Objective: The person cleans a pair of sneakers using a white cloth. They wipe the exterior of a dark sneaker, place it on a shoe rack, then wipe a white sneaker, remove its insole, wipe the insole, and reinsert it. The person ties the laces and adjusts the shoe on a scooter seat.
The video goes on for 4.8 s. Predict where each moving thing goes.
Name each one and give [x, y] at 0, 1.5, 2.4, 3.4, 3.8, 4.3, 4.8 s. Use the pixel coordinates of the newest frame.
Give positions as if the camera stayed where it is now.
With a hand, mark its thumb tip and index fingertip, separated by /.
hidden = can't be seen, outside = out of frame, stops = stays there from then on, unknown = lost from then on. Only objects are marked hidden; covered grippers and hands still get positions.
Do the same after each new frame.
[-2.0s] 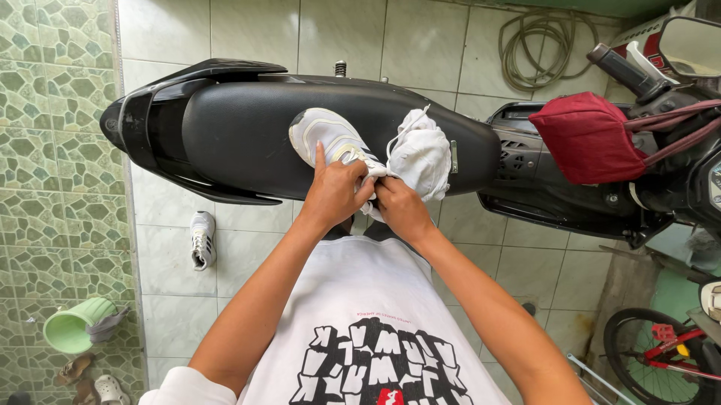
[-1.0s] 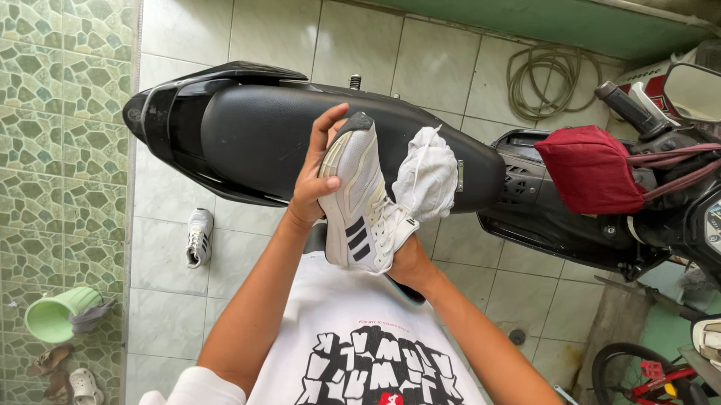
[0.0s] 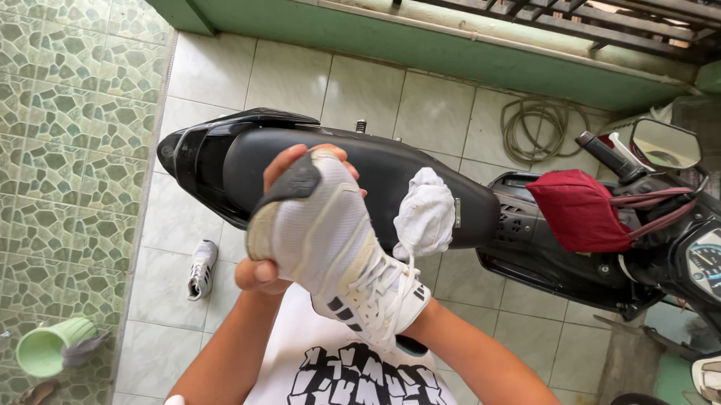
white sneaker with dark stripes: [338, 247] [333, 264] [343, 262] [268, 229] [287, 226] [303, 227] [333, 232]
black insole: hidden hidden hidden [366, 310] [374, 295] [410, 293] [419, 290]
left hand: [269, 272]/[300, 146] [269, 295]/[269, 177] [271, 320]/[286, 178] [178, 217]/[216, 145] [203, 215]/[224, 140] [223, 230]/[221, 145] [251, 261]/[245, 159]
right hand: [340, 301]/[337, 281] [360, 322]/[349, 292] [357, 317]/[342, 285] [401, 340]/[374, 321] [410, 319]/[396, 304] [408, 316]/[424, 296] [402, 310]/[393, 269]

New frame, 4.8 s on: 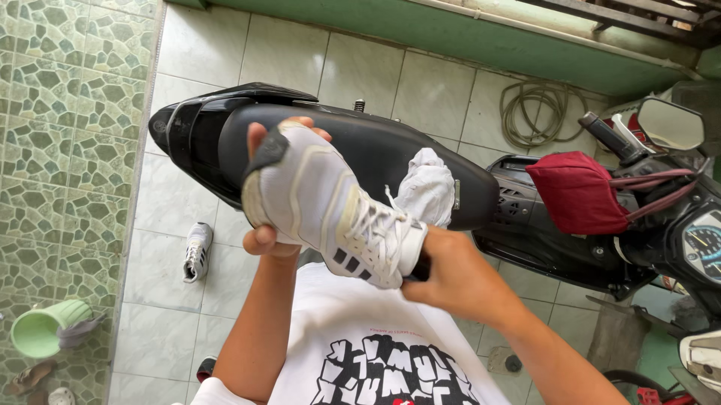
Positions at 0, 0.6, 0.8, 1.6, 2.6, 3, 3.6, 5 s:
white sneaker with dark stripes: [335, 208] [355, 210] [354, 206] [346, 193] [335, 185] [330, 188] [339, 186] [340, 184]
black insole: [420, 268] [407, 260] [410, 259] hidden hidden hidden [376, 212] hidden
left hand: [253, 235]/[244, 129] [312, 229]/[335, 138] [306, 219]/[328, 129] [290, 185]/[312, 113] [295, 138]/[304, 142] [286, 139]/[299, 145] [290, 137]/[296, 141] [295, 144]/[298, 145]
right hand: [403, 287]/[394, 247] [384, 276]/[374, 265] [390, 268]/[377, 245] [369, 240]/[371, 229] [356, 209]/[349, 197] [350, 209]/[344, 199] [380, 220]/[377, 203] [383, 191]/[389, 192]

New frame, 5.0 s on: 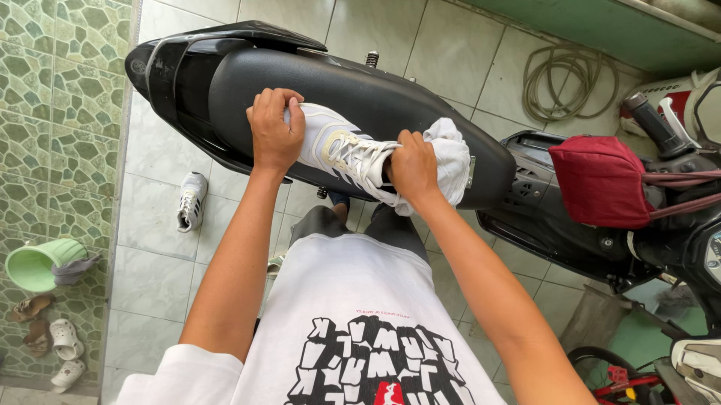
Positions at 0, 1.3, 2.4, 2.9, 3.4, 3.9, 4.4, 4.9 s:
left hand: [295, 102]/[298, 103] [295, 98]/[298, 99] [309, 118]/[290, 99] [301, 138]/[264, 119] [313, 147]/[269, 127] [310, 144]/[268, 116] [307, 144]/[274, 115] [294, 131]/[278, 111]
right hand: [390, 163]/[397, 165] [391, 191]/[392, 175] [388, 197]/[379, 184] [386, 196]/[375, 187] [384, 188]/[380, 182] [377, 177]/[365, 170] [383, 181]/[369, 171] [370, 177]/[356, 163]

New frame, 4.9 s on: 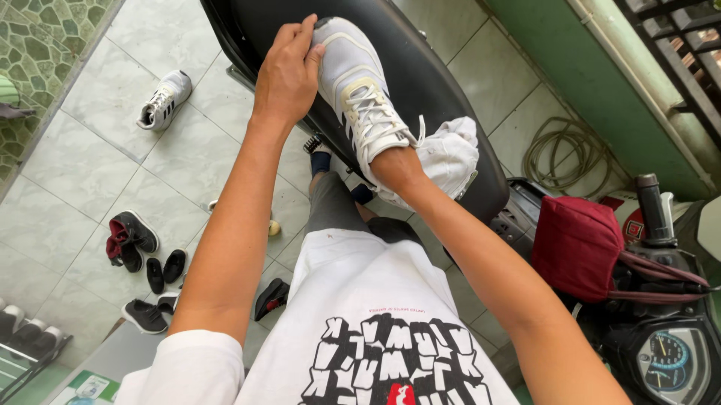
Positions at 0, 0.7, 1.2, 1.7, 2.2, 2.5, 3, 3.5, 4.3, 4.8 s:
white sneaker with dark stripes: [360, 101] [358, 102] [360, 102] [359, 98] [358, 92] [360, 89] [357, 102] [368, 121] [372, 92] [366, 43]
left hand: [320, 47]/[312, 18] [318, 50]/[309, 16] [320, 31]/[316, 17] [316, 31]/[315, 18] [315, 29]/[316, 16] [318, 30]/[317, 16] [317, 28]/[316, 17] [331, 72]/[313, 40] [357, 138]/[347, 63] [342, 102]/[347, 37]
right hand: [370, 146]/[361, 126] [372, 158]/[362, 134] [363, 137]/[357, 118] [341, 106]/[340, 95] [318, 58]/[321, 59] [317, 45]/[318, 49] [356, 132]/[346, 120] [406, 177]/[400, 162] [404, 114]/[408, 124] [392, 91]/[390, 89]

